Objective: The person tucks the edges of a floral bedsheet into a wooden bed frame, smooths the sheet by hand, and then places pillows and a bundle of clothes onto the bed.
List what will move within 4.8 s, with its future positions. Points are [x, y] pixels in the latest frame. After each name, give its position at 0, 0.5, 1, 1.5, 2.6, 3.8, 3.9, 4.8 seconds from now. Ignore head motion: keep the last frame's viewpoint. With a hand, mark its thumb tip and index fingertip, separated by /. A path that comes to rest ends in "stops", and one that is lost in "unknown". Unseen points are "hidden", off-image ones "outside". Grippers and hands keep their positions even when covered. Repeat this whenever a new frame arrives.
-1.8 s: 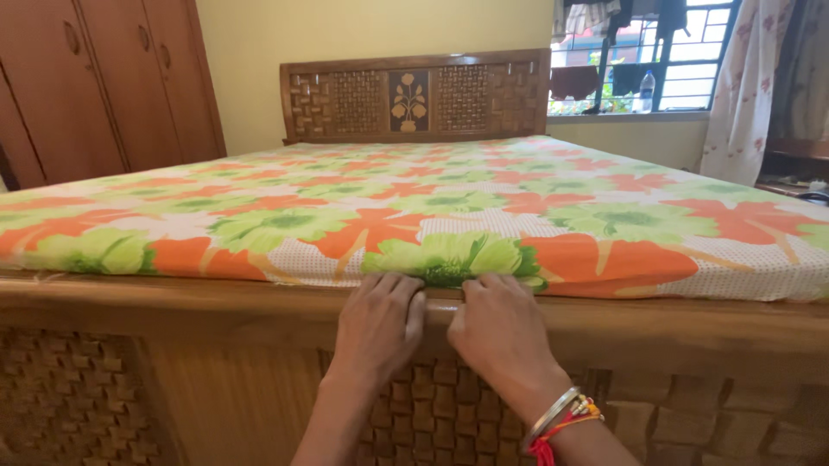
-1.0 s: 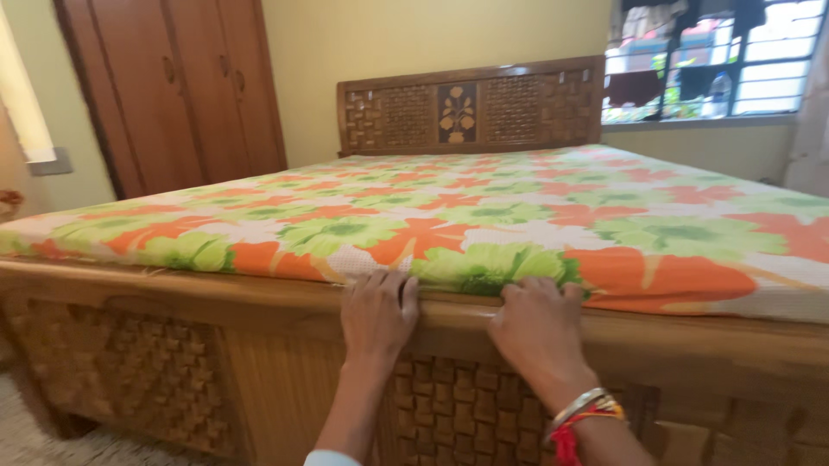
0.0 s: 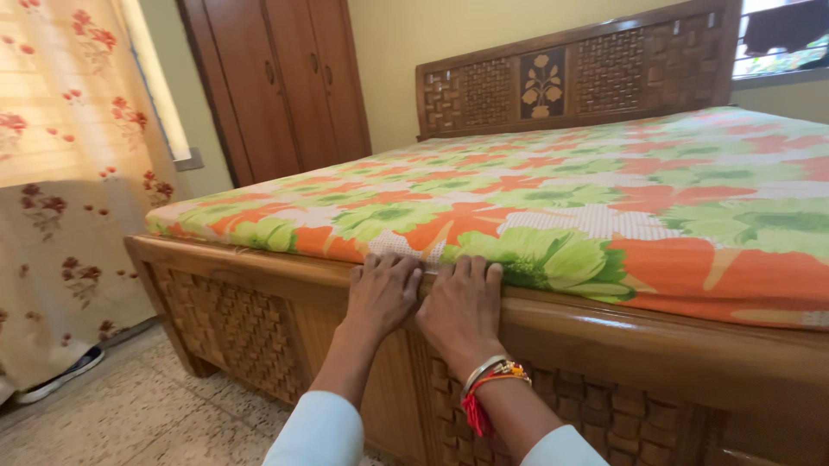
orange and green floral bedsheet: [499, 185] [443, 193] [410, 177] [390, 185] [312, 196] [323, 205] [319, 203] [312, 205]
left hand: [418, 273]/[415, 267] [436, 267]/[427, 274] [463, 294]/[446, 282] [417, 327]/[408, 289] [318, 279]/[319, 270] [330, 278]/[333, 268] [329, 284]/[330, 267] [310, 277]/[310, 270]
right hand: [434, 296]/[449, 273] [452, 287]/[461, 285] [515, 302]/[509, 301] [515, 308]/[509, 309] [356, 285]/[366, 271] [355, 287]/[357, 273] [352, 287]/[351, 274] [331, 283]/[325, 274]

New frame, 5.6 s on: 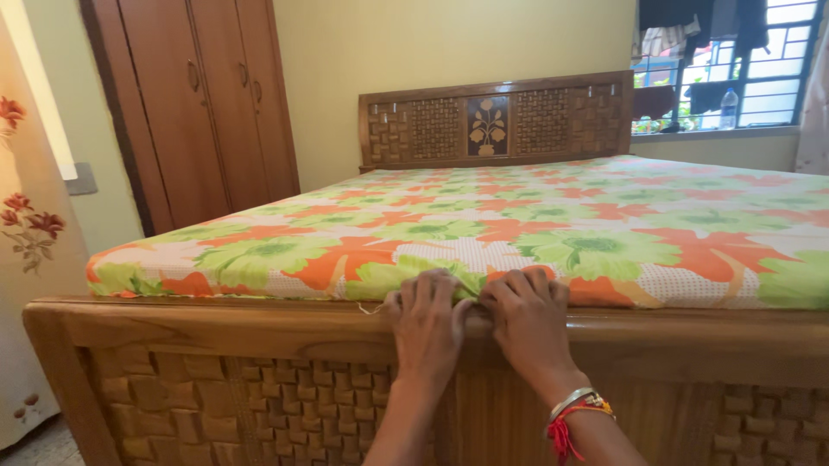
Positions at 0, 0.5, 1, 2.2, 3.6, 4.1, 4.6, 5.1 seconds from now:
orange and green floral bedsheet: [495, 214] [486, 214] [474, 216] [450, 219] [451, 199] [445, 209] [396, 211] [398, 215]
left hand: [464, 298]/[460, 285] [433, 292]/[434, 286] [405, 290]/[403, 275] [405, 294]/[396, 265] [338, 282]/[337, 278] [342, 292]/[334, 267] [332, 291]/[326, 282] [330, 279]/[324, 272]
right hand: [492, 304]/[487, 297] [463, 304]/[463, 278] [450, 298]/[446, 292] [428, 295]/[425, 272] [370, 301]/[370, 271] [375, 305]/[376, 272] [358, 292]/[354, 274] [367, 282]/[367, 273]

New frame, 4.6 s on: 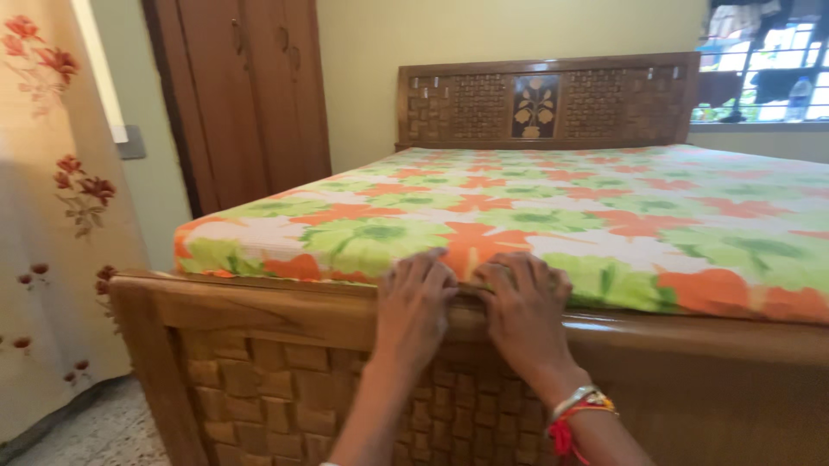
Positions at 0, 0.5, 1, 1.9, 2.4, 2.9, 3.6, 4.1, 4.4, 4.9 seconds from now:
orange and green floral bedsheet: [538, 201] [542, 207] [541, 202] [537, 206] [528, 204] [534, 204] [539, 203] [501, 201] [490, 197] [514, 201]
left hand: [452, 288]/[448, 278] [451, 275]/[447, 267] [420, 274]/[421, 268] [418, 266]/[415, 264] [406, 269]/[411, 257] [410, 271]/[410, 265] [459, 300]/[457, 286] [450, 273]/[447, 237] [428, 282]/[428, 247] [448, 298]/[448, 293]
right hand: [483, 292]/[482, 271] [493, 281]/[495, 271] [449, 288]/[449, 267] [446, 285]/[447, 259] [444, 276]/[436, 270] [444, 281]/[438, 269] [512, 306]/[511, 278] [459, 266]/[466, 223] [445, 271]/[448, 228] [485, 303]/[482, 297]

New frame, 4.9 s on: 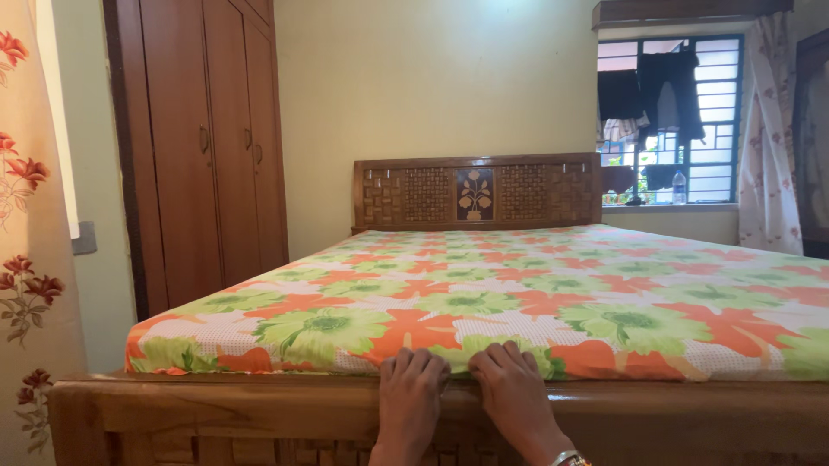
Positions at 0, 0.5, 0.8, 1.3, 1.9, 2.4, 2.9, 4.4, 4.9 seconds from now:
orange and green floral bedsheet: [492, 277] [504, 267] [506, 265] [519, 273] [540, 271] [546, 276] [572, 273] [473, 276] [434, 283]
left hand: [444, 374]/[444, 369] [464, 377]/[465, 375] [489, 390]/[481, 371] [487, 409]/[483, 374] [552, 395]/[530, 376] [613, 401]/[575, 372] [548, 372]/[528, 368] [380, 344]/[378, 337] [377, 352]/[375, 346]
right hand: [478, 375]/[475, 369] [499, 383]/[488, 364] [499, 393]/[494, 361] [502, 394]/[494, 364] [569, 390]/[566, 369] [621, 377]/[609, 367] [644, 357]/[632, 358] [466, 350]/[453, 346] [446, 347]/[433, 320]

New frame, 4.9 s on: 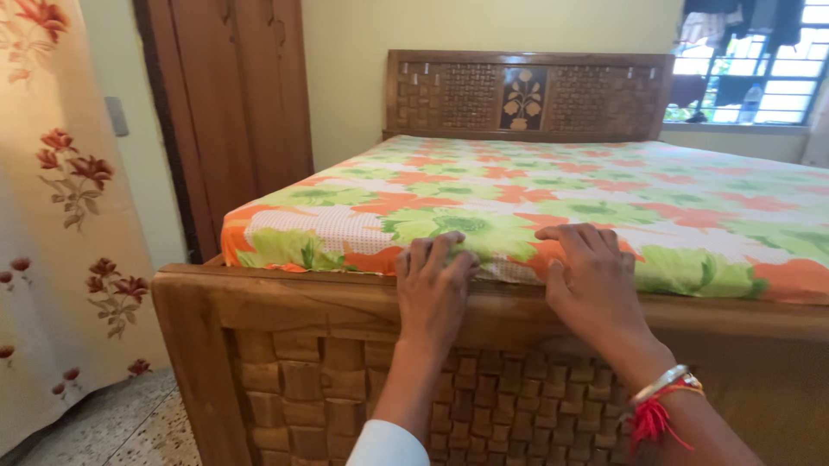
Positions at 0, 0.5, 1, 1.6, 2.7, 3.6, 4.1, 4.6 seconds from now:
orange and green floral bedsheet: [551, 194] [603, 189] [659, 190] [623, 199] [513, 195] [501, 194] [487, 188] [483, 186]
left hand: [474, 267]/[472, 260] [499, 282]/[502, 271] [501, 278]/[502, 251] [481, 270]/[481, 259] [440, 258]/[440, 250] [401, 259]/[396, 252] [376, 256]/[375, 239] [358, 256]/[356, 236]
right hand: [557, 268]/[543, 236] [556, 271]/[540, 242] [525, 289]/[541, 250] [514, 291]/[522, 254] [484, 264]/[483, 248] [449, 273]/[452, 263] [400, 268]/[396, 241] [397, 262]/[395, 253]

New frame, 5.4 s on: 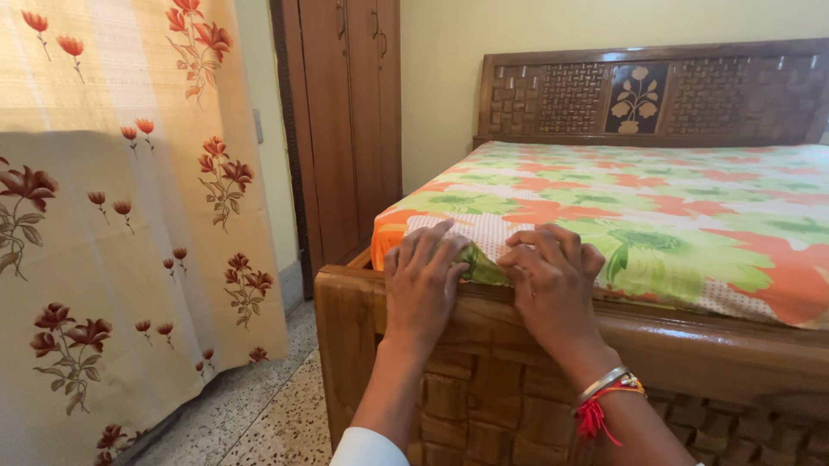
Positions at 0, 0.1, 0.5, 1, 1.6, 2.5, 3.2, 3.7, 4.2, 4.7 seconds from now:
orange and green floral bedsheet: [641, 203] [638, 203] [634, 203] [635, 202] [621, 203] [610, 210] [652, 202] [671, 202] [649, 204] [691, 196]
left hand: [466, 266]/[464, 242] [462, 262]/[462, 245] [458, 251]/[459, 247] [454, 266]/[450, 239] [444, 251]/[446, 247] [429, 245]/[430, 239] [433, 251]/[431, 244] [456, 284]/[463, 267] [454, 283]/[464, 283] [470, 293]/[476, 279]
right hand: [506, 264]/[506, 262] [505, 265]/[505, 265] [492, 272]/[490, 246] [488, 266]/[480, 264] [467, 272]/[466, 242] [475, 272]/[468, 252] [484, 299]/[470, 273] [475, 297]/[470, 284] [507, 311]/[494, 285] [491, 289]/[491, 285]

